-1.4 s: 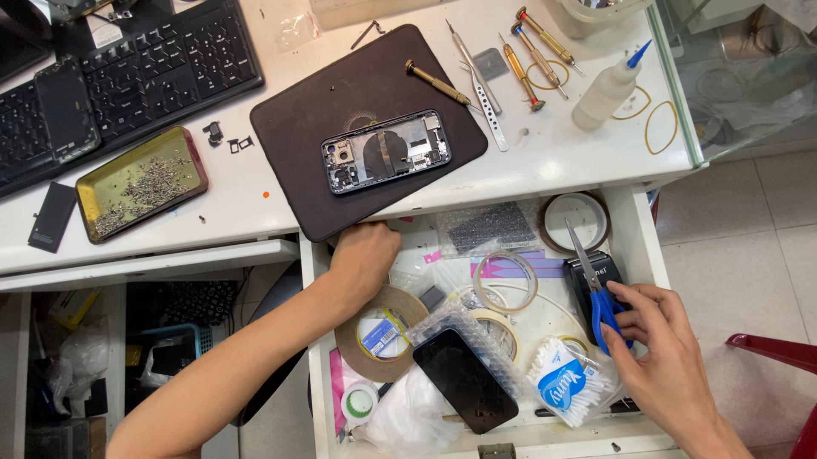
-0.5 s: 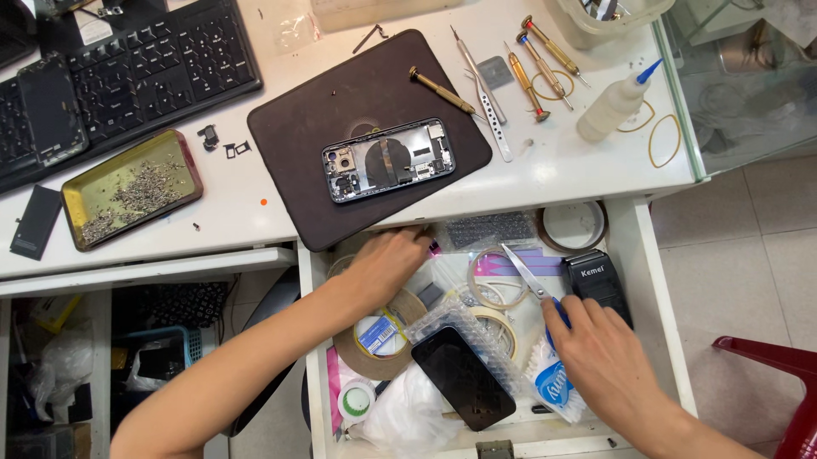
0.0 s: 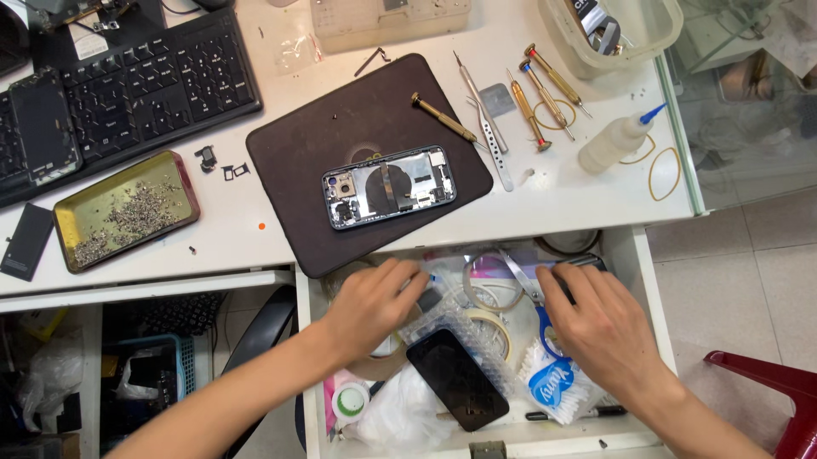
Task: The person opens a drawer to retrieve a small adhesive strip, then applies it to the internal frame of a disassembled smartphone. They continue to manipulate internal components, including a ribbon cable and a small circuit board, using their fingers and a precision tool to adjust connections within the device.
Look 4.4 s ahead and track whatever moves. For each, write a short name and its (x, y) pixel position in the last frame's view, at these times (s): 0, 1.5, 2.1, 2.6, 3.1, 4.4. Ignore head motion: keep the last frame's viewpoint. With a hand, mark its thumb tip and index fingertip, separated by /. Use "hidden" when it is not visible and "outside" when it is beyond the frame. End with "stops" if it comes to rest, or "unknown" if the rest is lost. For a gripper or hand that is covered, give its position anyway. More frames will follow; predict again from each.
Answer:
pink backing tab: hidden (413, 264) (384, 246) (320, 213) (271, 188) (271, 188)
small adhesive strip: hidden (421, 248) (450, 279) (366, 185) (355, 181) (347, 182)
left hand: (410, 297)/(421, 274) (401, 260)/(387, 253) (368, 245)/(352, 237) (252, 225)/(266, 182) (335, 228)/(301, 156) (354, 243)/(315, 146)
right hand: (560, 300)/(548, 268) (431, 264)/(423, 250) (458, 274)/(462, 268) (374, 187)/(382, 189) (358, 179)/(363, 173) (371, 198)/(347, 185)

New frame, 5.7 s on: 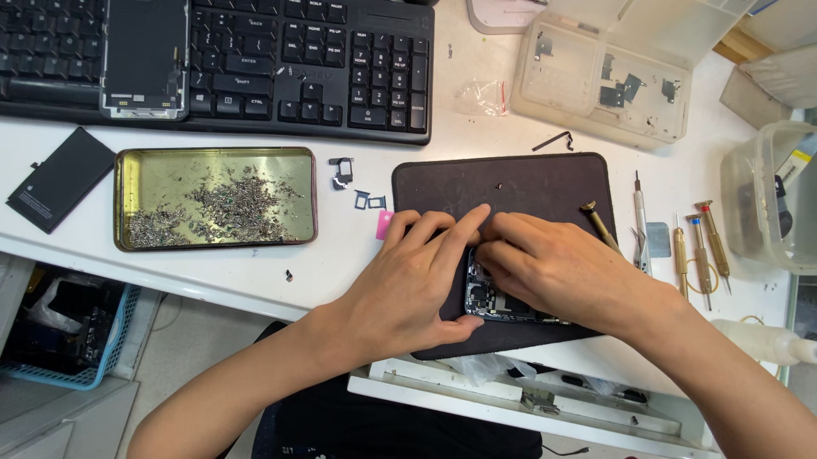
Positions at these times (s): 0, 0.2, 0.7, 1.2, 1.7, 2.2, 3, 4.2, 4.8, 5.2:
small adhesive strip: (475, 255) (474, 256) (480, 256) (484, 254) (495, 254) (501, 254) (510, 314) (527, 397) (522, 378) (537, 293)
left hand: (476, 325)/(480, 210) (475, 329)/(482, 208) (478, 330)/(484, 209) (478, 331)/(484, 212) (478, 330)/(483, 218) (479, 331)/(484, 219) (499, 334)/(500, 323) (512, 408)/(517, 401) (515, 383)/(529, 384) (489, 342)/(488, 299)
right hand: (490, 282)/(490, 258) (489, 279)/(492, 255) (496, 270)/(503, 250) (505, 273)/(504, 252) (513, 259)/(517, 241) (508, 263)/(513, 249) (530, 312)/(521, 307) (555, 433)/(536, 399) (535, 382)/(532, 371) (554, 303)/(550, 290)

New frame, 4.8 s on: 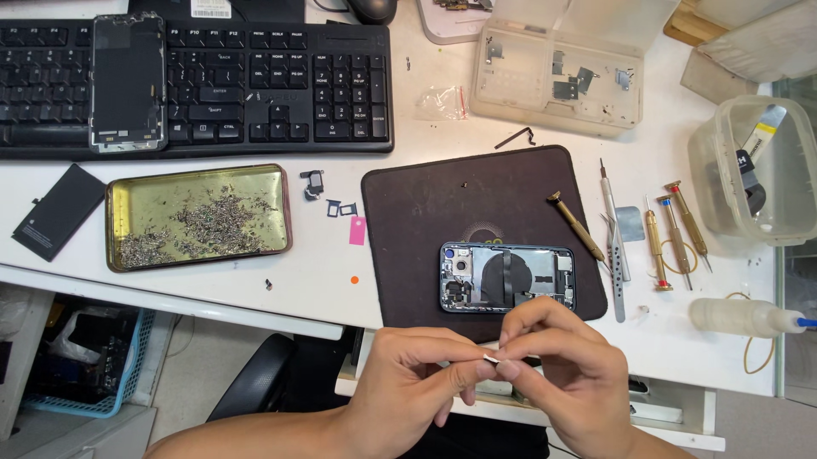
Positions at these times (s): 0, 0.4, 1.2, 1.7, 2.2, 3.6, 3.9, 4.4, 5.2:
small adhesive strip: (492, 361) (501, 279) (453, 249) (456, 251) (454, 251) (455, 251) hidden hidden (479, 248)
left hand: (483, 365)/(497, 366) (454, 327)/(447, 285) (458, 324)/(440, 214) (458, 326)/(438, 216) (457, 325)/(440, 221) (458, 327)/(434, 219) stops
right hand: (505, 364)/(501, 354) (517, 287)/(512, 274) (466, 268)/(457, 250) (477, 275)/(460, 254) (485, 277)/(467, 257) (477, 274)/(466, 258) (471, 278)/(467, 255) (472, 272)/(476, 253) (491, 260)/(494, 248)

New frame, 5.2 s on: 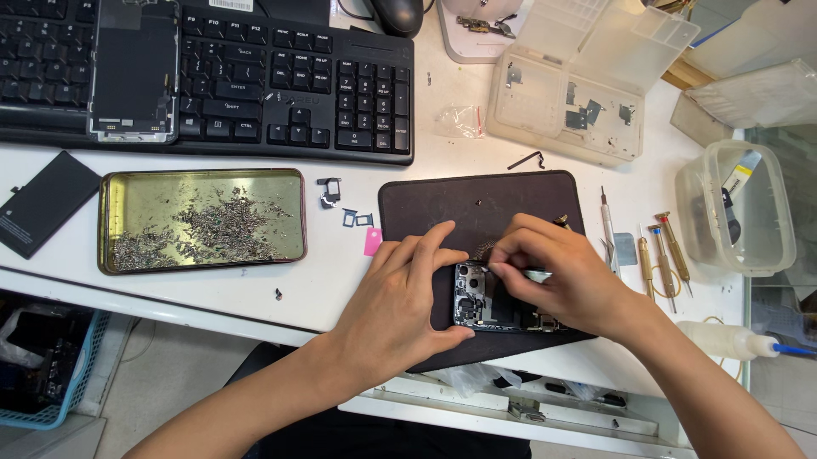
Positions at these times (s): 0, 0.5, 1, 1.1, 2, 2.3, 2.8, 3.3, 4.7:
small adhesive strip: (486, 263) (566, 427) hidden hidden hidden hidden hidden hidden hidden
left hand: (465, 341)/(446, 228) (462, 336)/(459, 230) (462, 341)/(474, 242) (465, 341)/(480, 242) (422, 294)/(424, 220) (322, 213)/(320, 158) (418, 168)/(428, 128) (199, 1)/outside outside
right hand: (498, 275)/(501, 264) (575, 437)/(577, 424) (594, 398)/(597, 383) (584, 395)/(593, 387) (580, 363)/(584, 357) (580, 357)/(585, 349) (572, 356)/(582, 349) (540, 334)/(542, 313) (531, 334)/(539, 314)

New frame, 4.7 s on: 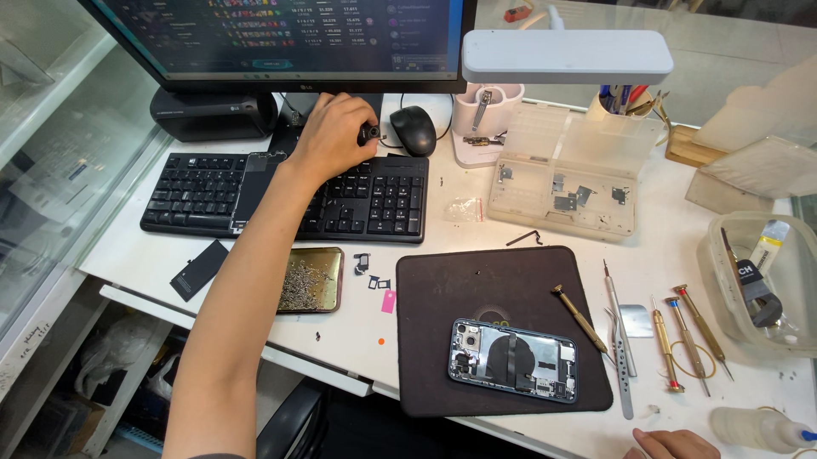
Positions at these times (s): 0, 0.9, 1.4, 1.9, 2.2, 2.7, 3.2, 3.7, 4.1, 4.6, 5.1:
phone camera module with ribbon cable: (368, 133) (440, 246) (500, 341) (500, 340) (492, 334) (482, 339) stops
left hand: (376, 142)/(371, 128) (474, 350)/(480, 328) (478, 346)/(483, 332) (477, 341)/(488, 330) (466, 352)/(467, 325) (461, 353)/(459, 328) (460, 348)/(463, 328) (467, 339)/(465, 329) stops
right hand: (624, 447)/(628, 421) (540, 387)/(538, 374) (510, 355)/(505, 357) (510, 355)/(507, 356) (515, 353)/(521, 342) (499, 358)/(510, 351) (490, 358)/(503, 356) (489, 364)/(499, 360) (490, 365)/(498, 359) (492, 368)/(497, 354) (499, 374)/(495, 354)

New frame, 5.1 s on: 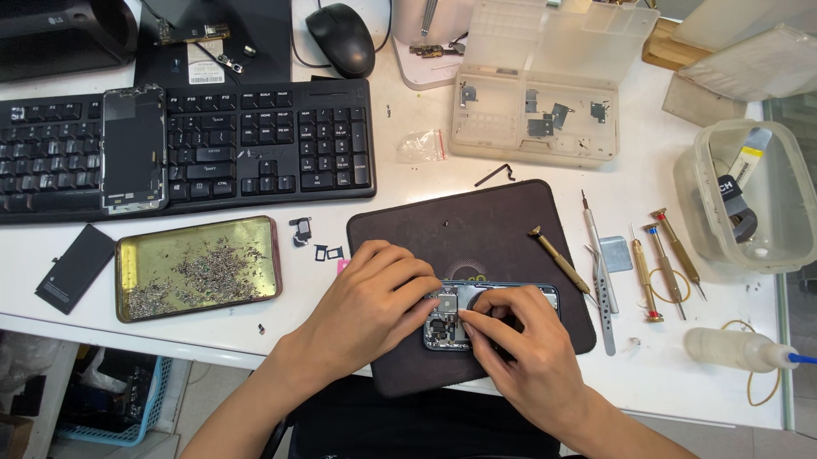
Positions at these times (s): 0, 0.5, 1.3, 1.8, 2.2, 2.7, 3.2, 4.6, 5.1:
left hand: (433, 310)/(433, 291) (427, 327)/(431, 286) (379, 386)/(375, 341) (315, 275)/(309, 230) (374, 352)/(372, 308) (390, 350)/(391, 324) (312, 258)/(306, 222) (450, 352)/(460, 271) (401, 363)/(398, 299)
right hand: (470, 332)/(464, 314) (482, 335)/(474, 313) (559, 298)/(563, 277) (558, 305)/(564, 279) (563, 307)/(569, 283) (591, 298)/(595, 277) (591, 289)/(594, 275) (617, 323)/(626, 301) (622, 325)/(625, 311)

